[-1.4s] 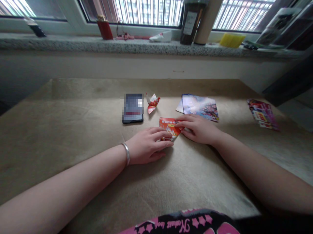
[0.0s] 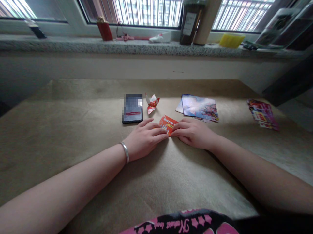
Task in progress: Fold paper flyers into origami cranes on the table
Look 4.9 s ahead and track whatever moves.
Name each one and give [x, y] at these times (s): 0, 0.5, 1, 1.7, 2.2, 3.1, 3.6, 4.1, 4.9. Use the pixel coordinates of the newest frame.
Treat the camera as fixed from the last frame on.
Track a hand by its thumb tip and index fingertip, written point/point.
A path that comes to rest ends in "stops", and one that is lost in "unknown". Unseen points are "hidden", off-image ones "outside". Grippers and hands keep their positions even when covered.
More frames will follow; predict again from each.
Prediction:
left hand: [162, 139]/[169, 137] [162, 139]/[170, 136] [163, 139]/[170, 137] [160, 138]/[164, 139] [152, 139]/[158, 139] [141, 141]/[149, 142] [138, 140]/[145, 144] [134, 140]/[139, 145] [153, 142]/[162, 136]

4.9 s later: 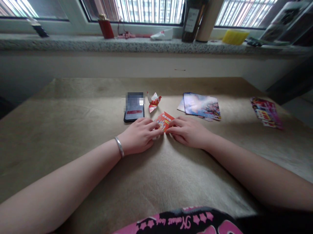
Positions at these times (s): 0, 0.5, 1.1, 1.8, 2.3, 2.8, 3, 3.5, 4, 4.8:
left hand: [154, 139]/[163, 133] [149, 132]/[156, 135] [143, 133]/[147, 138] [140, 132]/[143, 138] [142, 134]/[143, 137] [150, 133]/[148, 133] [150, 132]/[149, 133] [148, 132]/[150, 134] [148, 132]/[150, 134] [150, 131]/[155, 124]
right hand: [173, 134]/[167, 133] [184, 131]/[178, 134] [195, 129]/[189, 134] [200, 128]/[194, 135] [200, 128]/[195, 135] [183, 127]/[182, 123] [182, 130]/[180, 124] [183, 129]/[180, 125] [183, 130]/[180, 125] [182, 126]/[182, 124]

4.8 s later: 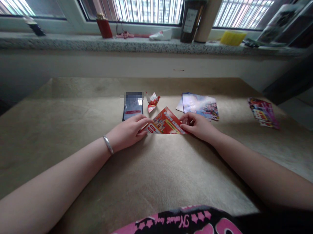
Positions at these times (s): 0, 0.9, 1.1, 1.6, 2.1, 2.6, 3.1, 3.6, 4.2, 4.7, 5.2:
red and blue paper flyer: [166, 123] [166, 122] [166, 123] [165, 122] [165, 120] [164, 126] [167, 130] [168, 130] [168, 128] [170, 125] [168, 133]
left hand: [147, 130]/[153, 124] [150, 126]/[154, 121] [150, 127]/[154, 121] [150, 128]/[155, 120] [151, 131]/[159, 125] [153, 139]/[161, 131] [155, 143]/[163, 134] [154, 138]/[164, 136] [158, 156]/[168, 139] [154, 145]/[165, 143] [150, 138]/[163, 135]
right hand: [180, 126]/[180, 123] [179, 123]/[179, 120] [180, 122]/[179, 120] [180, 123]/[180, 122] [181, 129]/[175, 130] [180, 139]/[175, 141] [178, 136]/[173, 140] [181, 127]/[173, 122] [182, 123]/[176, 119] [183, 120]/[178, 117] [182, 131]/[174, 130]

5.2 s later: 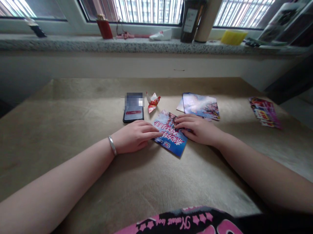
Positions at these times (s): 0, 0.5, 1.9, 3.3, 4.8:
red and blue paper flyer: [170, 133] [170, 134] [168, 120] [167, 121] [165, 131]
left hand: [152, 138]/[164, 135] [154, 138]/[156, 133] [150, 133]/[158, 129] [146, 129]/[140, 132] [154, 145]/[159, 139]
right hand: [183, 131]/[175, 130] [189, 139]/[177, 131] [173, 126]/[179, 119] [186, 128]/[183, 122] [182, 139]/[180, 139]

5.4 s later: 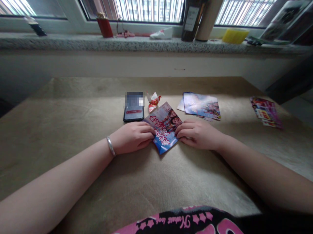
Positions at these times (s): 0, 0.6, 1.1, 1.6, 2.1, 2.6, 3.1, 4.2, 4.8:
red and blue paper flyer: [164, 128] [163, 123] [161, 121] [163, 120] [163, 121] stops
left hand: [153, 140]/[154, 141] [151, 140]/[154, 138] [156, 132]/[154, 136] [156, 130]/[156, 134] [155, 131]/[153, 134] [153, 130]/[153, 128] [156, 139]/[159, 132] [156, 136]/[158, 131] [155, 135]/[157, 131]
right hand: [181, 139]/[178, 141] [181, 135]/[178, 138] [177, 134]/[173, 135] [178, 132]/[178, 134] [177, 134]/[170, 133] [172, 135]/[168, 133] [173, 130]/[168, 128] [173, 131]/[171, 130] [171, 131]/[170, 131]

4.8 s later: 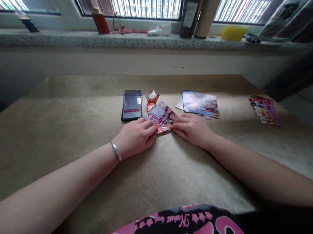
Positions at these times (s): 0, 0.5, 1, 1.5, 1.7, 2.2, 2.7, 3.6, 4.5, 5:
left hand: [157, 135]/[158, 131] [157, 136]/[161, 128] [157, 135]/[161, 128] [157, 135]/[163, 127] [155, 134]/[162, 128] [154, 135]/[162, 128] [158, 141]/[163, 128] [156, 144]/[166, 132] [156, 144]/[163, 134] [155, 143]/[162, 134]
right hand: [173, 130]/[171, 130] [176, 128]/[175, 129] [176, 129]/[175, 130] [175, 129]/[174, 129] [174, 130]/[173, 130] [174, 130]/[173, 130] [174, 130]/[174, 131] [174, 133]/[167, 133] [175, 134]/[167, 133] [179, 131]/[175, 132]

